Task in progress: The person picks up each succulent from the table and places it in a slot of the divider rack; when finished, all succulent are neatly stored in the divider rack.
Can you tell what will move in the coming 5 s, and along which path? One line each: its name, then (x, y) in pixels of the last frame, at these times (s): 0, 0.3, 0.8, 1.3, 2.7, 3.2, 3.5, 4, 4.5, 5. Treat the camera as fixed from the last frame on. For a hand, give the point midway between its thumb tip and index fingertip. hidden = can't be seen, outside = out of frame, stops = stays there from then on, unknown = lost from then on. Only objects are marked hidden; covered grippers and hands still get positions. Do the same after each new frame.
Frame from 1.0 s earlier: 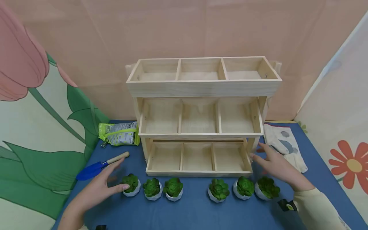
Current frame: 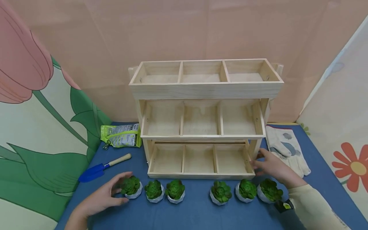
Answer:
green succulent in white pot: (132, 187) (132, 187) (132, 187) (131, 186) (139, 174) (152, 167) (156, 163) (165, 160) (170, 159) (172, 158)
left hand: (128, 184) (129, 186) (130, 185) (129, 185) (137, 173) (149, 166) (153, 162) (161, 160) (168, 158) (171, 158)

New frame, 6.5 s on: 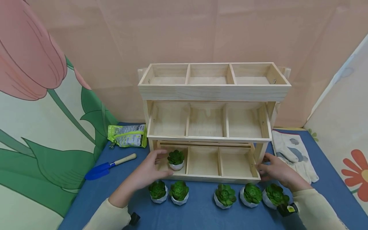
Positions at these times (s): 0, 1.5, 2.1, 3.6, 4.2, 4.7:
green succulent in white pot: (158, 192) (158, 192) (158, 191) (158, 192) (160, 186) (165, 175)
left hand: (167, 161) (153, 190) (154, 190) (155, 191) (155, 185) (161, 175)

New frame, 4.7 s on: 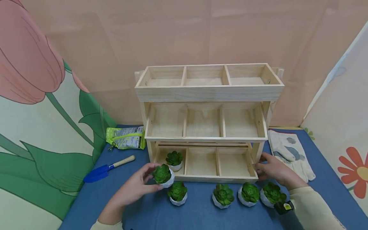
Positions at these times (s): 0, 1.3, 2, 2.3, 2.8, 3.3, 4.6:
green succulent in white pot: (163, 176) (191, 160) (203, 157) (205, 159) stops
left hand: (160, 175) (187, 160) (199, 157) (201, 158) (202, 160) (203, 161) (189, 160)

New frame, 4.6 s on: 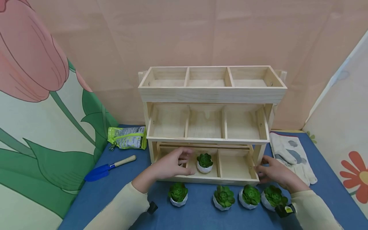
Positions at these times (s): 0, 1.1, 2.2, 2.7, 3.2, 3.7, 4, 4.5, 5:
green succulent in white pot: (178, 194) (178, 194) (178, 194) (179, 194) (179, 194) (179, 196) (179, 194) (186, 177) (208, 166)
left hand: (191, 161) (171, 183) (173, 193) (175, 194) (176, 193) (175, 195) (175, 193) (182, 176) (203, 165)

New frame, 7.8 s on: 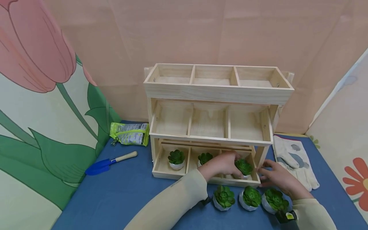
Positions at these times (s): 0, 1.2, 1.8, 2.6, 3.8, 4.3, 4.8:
left hand: (240, 167) (226, 163) (204, 158) (165, 151) (152, 158) stops

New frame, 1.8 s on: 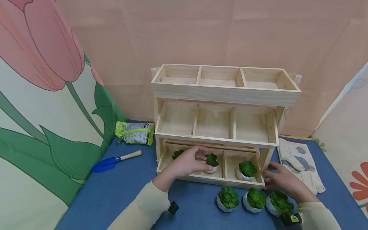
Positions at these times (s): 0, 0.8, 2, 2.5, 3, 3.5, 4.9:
left hand: (208, 159) (170, 151) (156, 157) stops
right hand: (259, 167) (259, 167) (259, 167) (259, 166) (259, 166) (261, 167) (291, 186)

